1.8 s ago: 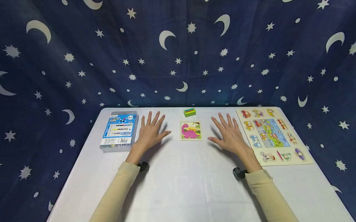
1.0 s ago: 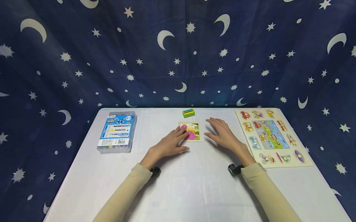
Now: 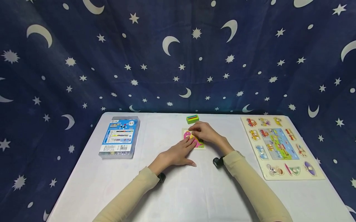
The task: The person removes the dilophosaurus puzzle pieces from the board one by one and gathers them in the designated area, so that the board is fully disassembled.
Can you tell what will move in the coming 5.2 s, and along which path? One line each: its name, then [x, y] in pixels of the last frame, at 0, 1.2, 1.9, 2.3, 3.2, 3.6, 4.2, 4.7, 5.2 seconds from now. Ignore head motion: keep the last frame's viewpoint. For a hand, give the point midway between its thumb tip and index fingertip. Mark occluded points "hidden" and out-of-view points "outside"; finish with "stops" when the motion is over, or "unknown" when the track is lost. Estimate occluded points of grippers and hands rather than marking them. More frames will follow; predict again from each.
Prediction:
pink dinosaur head puzzle piece: [187, 134] [188, 134] [188, 132] [197, 131] [210, 133] [211, 133] hidden hidden hidden
right hand: [192, 132] [190, 130] [190, 129] [199, 126] [212, 129] [213, 130] [205, 129] [198, 131] [197, 131]

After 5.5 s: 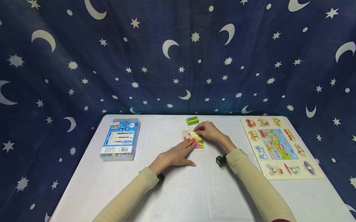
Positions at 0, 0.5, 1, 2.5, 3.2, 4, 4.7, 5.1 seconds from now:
pale cream edge puzzle piece: [193, 134] [194, 133] [195, 133] [219, 132] stops
right hand: [197, 133] [196, 132] [197, 132] [221, 130] [222, 131] [218, 131] [202, 133] [202, 133]

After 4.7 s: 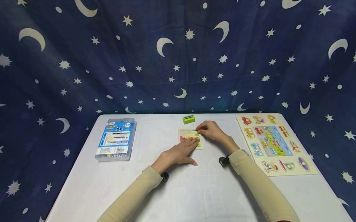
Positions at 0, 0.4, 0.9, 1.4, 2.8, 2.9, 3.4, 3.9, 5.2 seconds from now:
green and cream corner puzzle piece: [196, 133] [196, 133] [196, 133] [196, 133] [214, 131] [216, 131] [223, 132] [224, 132] hidden
right hand: [199, 131] [198, 131] [198, 131] [197, 131] [215, 126] [218, 127] [226, 129] [227, 129] [210, 129]

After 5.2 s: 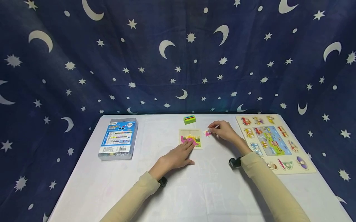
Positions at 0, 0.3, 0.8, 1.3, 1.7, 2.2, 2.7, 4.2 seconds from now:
pink dinosaur neck puzzle piece: [184, 139] [184, 139] [184, 139] [184, 139] [184, 139] [185, 137] [196, 135] [210, 140]
right hand: [211, 129] [202, 131] [192, 134] [187, 136] [187, 137] [188, 136] [198, 133] [213, 138]

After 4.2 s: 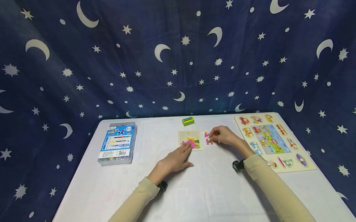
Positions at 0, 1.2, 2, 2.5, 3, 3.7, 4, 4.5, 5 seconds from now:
pink and yellow center puzzle piece: [190, 141] [190, 141] [189, 140] [190, 140] [195, 138] [213, 137] [217, 139] stops
right hand: [212, 139] [191, 137] [191, 137] [190, 136] [197, 133] [213, 133] [218, 135] [219, 137] [212, 136]

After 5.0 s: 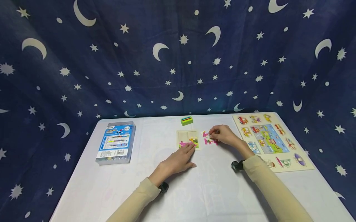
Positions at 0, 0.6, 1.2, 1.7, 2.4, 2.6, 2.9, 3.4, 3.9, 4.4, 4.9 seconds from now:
green and orange edge puzzle piece: [194, 140] [194, 140] [194, 140] [194, 140] [196, 138] [201, 137] [210, 137] [221, 137] [226, 139] [225, 140] hidden
right hand: [211, 136] [198, 138] [197, 138] [197, 137] [200, 135] [205, 134] [213, 133] [224, 134] [229, 136] [229, 137] [220, 136]

